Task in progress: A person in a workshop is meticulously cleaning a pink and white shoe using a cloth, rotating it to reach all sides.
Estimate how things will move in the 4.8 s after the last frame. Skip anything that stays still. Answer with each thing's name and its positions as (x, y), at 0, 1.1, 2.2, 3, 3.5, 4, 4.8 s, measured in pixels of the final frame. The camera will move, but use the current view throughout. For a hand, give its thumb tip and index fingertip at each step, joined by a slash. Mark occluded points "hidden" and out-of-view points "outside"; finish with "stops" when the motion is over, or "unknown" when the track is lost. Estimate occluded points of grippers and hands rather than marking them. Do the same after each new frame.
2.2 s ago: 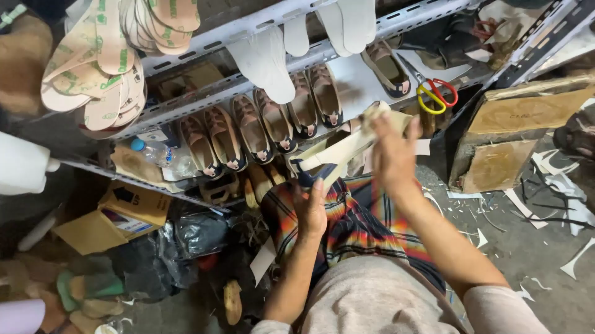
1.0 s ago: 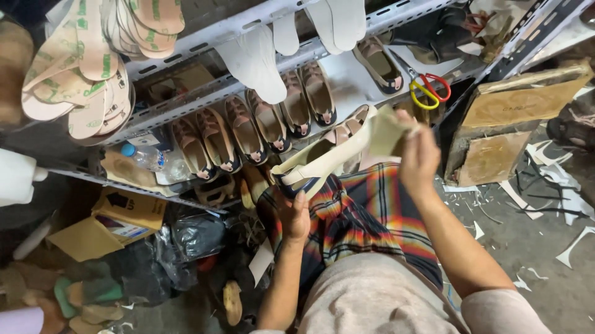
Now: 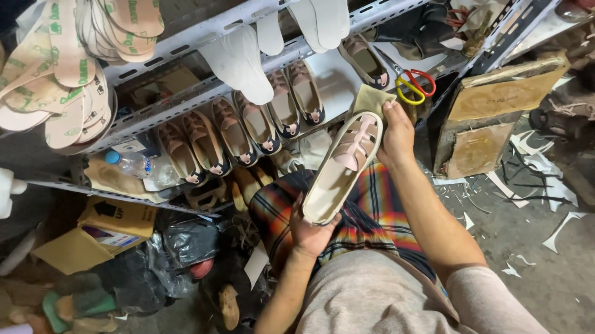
pink and white shoe: (342, 167) (335, 173) (330, 168) (321, 168) (326, 169) stops
beige cleaning cloth: (373, 100) (369, 111) (369, 130) (363, 142) (366, 137) (364, 117) (364, 117)
left hand: (299, 195)/(322, 187) (297, 184)/(322, 187) (294, 180)/(319, 183) (287, 182)/(311, 185) (289, 184)/(313, 184) stops
right hand: (387, 105)/(381, 100) (378, 132)/(365, 124) (374, 130)/(370, 128) (375, 129)/(371, 125) (377, 125)/(372, 118) (359, 139)/(353, 130) (361, 137)/(355, 131)

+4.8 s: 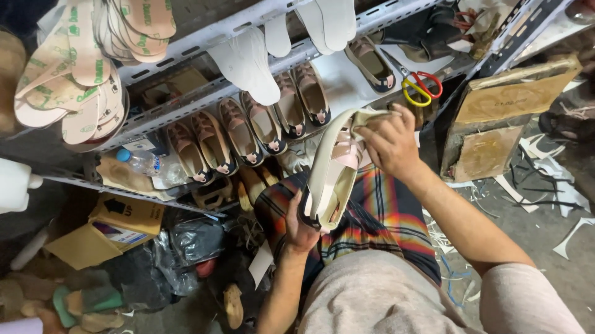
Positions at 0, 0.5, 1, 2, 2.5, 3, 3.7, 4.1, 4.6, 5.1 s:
beige cleaning cloth: (369, 118) (369, 118) (367, 110) (366, 111) (365, 119) (367, 110) (360, 108) (357, 125) (353, 130) (347, 129)
left hand: (298, 186)/(320, 190) (299, 187)/(322, 190) (299, 186)/(321, 188) (301, 183)/(327, 187) (305, 180)/(332, 190) (300, 185)/(321, 184) (297, 183)/(323, 184) (295, 184)/(320, 183) (296, 183)/(323, 186) (301, 193)/(322, 191)
right hand: (366, 138)/(360, 132) (363, 139)/(357, 131) (369, 125)/(368, 118) (364, 119)/(364, 114) (365, 124)/(367, 119) (366, 122)/(364, 115) (361, 116)/(361, 112) (360, 131)/(360, 125) (356, 135)/(355, 132) (348, 135)/(348, 130)

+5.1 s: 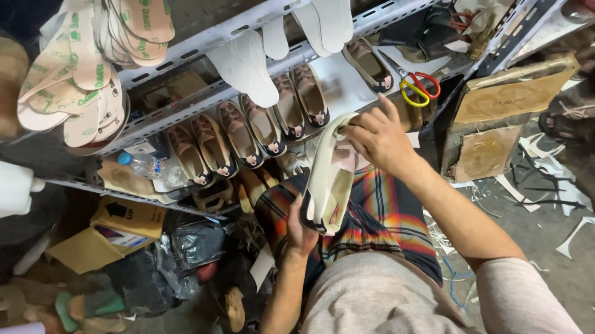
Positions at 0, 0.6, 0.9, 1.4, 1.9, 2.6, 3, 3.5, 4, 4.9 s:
beige cleaning cloth: (344, 130) (345, 127) (354, 127) (355, 125) (352, 130) (347, 165) (358, 159) (362, 148) (355, 166) (359, 135)
left hand: (299, 194)/(320, 192) (310, 195)/(324, 189) (302, 194)/(318, 190) (293, 195)/(312, 190) (283, 198)/(310, 204) (285, 196)/(309, 191) (296, 201)/(311, 193) (301, 197)/(318, 190) (292, 195)/(307, 188) (296, 194)/(311, 189)
right hand: (345, 136)/(345, 131) (348, 138)/(349, 132) (353, 134)/(355, 129) (358, 129)/(358, 123) (351, 135)/(351, 129) (346, 161)/(347, 155) (358, 143)/(363, 137) (363, 134)/(365, 131) (350, 154)/(354, 151) (357, 135)/(360, 130)

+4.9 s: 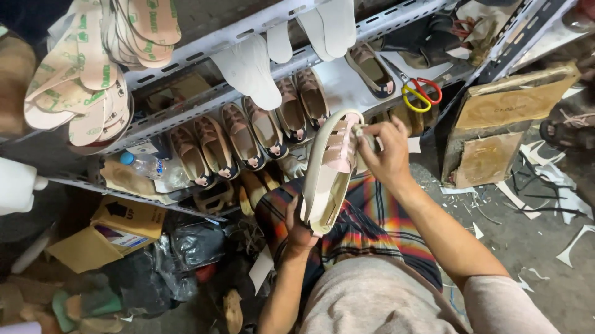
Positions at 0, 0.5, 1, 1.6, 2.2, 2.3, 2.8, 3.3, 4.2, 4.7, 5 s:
pink and white shoe: (331, 171) (333, 166) (329, 162) (325, 158) (322, 155) (326, 160) (319, 158) (326, 159) (325, 161) (322, 159) (328, 154)
beige cleaning cloth: (362, 139) (360, 146) (347, 147) (356, 154) (336, 173) (359, 146) (332, 184) (350, 150) (345, 161) (335, 174) (353, 155)
left hand: (297, 197)/(313, 192) (298, 189)/(314, 180) (293, 192)/(310, 189) (289, 186)/(320, 184) (290, 186)/(317, 181) (288, 187)/(316, 181) (285, 186)/(311, 182) (291, 198)/(317, 184) (298, 196)/(318, 190) (305, 198)/(325, 194) (307, 194)/(329, 192)
right hand: (359, 139)/(363, 134) (358, 146)/(360, 140) (348, 150)/(349, 146) (357, 145)/(355, 137) (340, 171)/(340, 165) (356, 147)/(356, 139) (336, 175)/(335, 168) (349, 155)/(350, 149) (352, 163)/(351, 158) (347, 173)/(345, 166) (354, 162)/(353, 153)

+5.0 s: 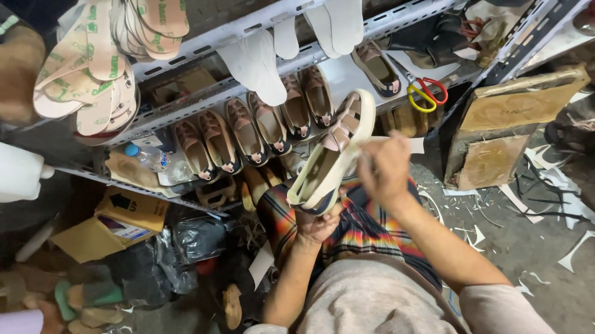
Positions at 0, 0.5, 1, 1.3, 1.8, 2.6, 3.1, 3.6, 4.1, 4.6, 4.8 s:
pink and white shoe: (333, 151) (336, 150) (339, 161) (342, 160) (341, 171) (339, 175) (342, 174) (341, 171) (344, 174) stops
beige cleaning cloth: (357, 153) (337, 178) (361, 152) (370, 152) (374, 129) (377, 122) (370, 130) (384, 128) (378, 119) (346, 146) (358, 130)
left hand: (311, 190)/(332, 189) (298, 181)/(331, 189) (299, 185)/(315, 181) (303, 184)/(321, 180) (301, 189)/(321, 186) (297, 191)/(314, 188) (301, 190)/(315, 193) (304, 192)/(322, 185) (319, 197)/(326, 176) stops
right hand: (358, 159)/(358, 151) (347, 179)/(346, 171) (362, 155)/(359, 147) (366, 154)/(364, 148) (377, 133)/(377, 126) (378, 135)/(376, 130) (374, 139)/(373, 133) (381, 121)/(378, 114) (378, 123)/(374, 118) (356, 147)/(355, 143) (363, 138)/(363, 135)

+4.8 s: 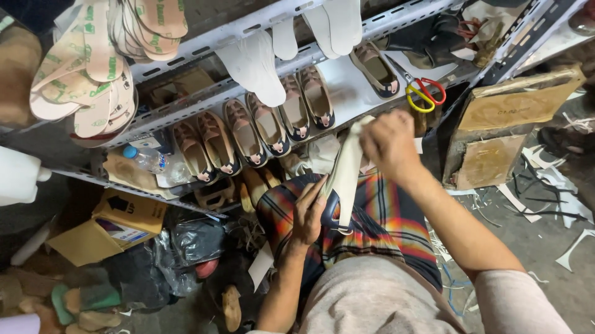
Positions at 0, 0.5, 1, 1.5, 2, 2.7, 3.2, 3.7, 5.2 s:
pink and white shoe: (346, 174) (343, 167) (343, 172) (343, 173) (339, 176) (342, 167) (330, 144) (310, 153) (299, 156)
beige cleaning cloth: (358, 131) (331, 179) (351, 141) (366, 121) (359, 119) (341, 150) (340, 175) (356, 167) (380, 160)
left hand: (321, 195)/(327, 174) (318, 189)/(325, 167) (321, 191)/(328, 171) (319, 192)/(328, 172) (317, 187)/(328, 170) (317, 182)/(323, 170) (316, 172)/(312, 153) (328, 172)/(329, 162) (319, 168)/(317, 154)
right hand: (362, 138)/(363, 136) (340, 174)/(338, 170) (353, 159)/(352, 158) (372, 133)/(371, 130) (360, 138)/(359, 136) (347, 176)/(343, 174) (342, 206)/(334, 201) (359, 189)/(349, 178) (399, 154)/(393, 151)

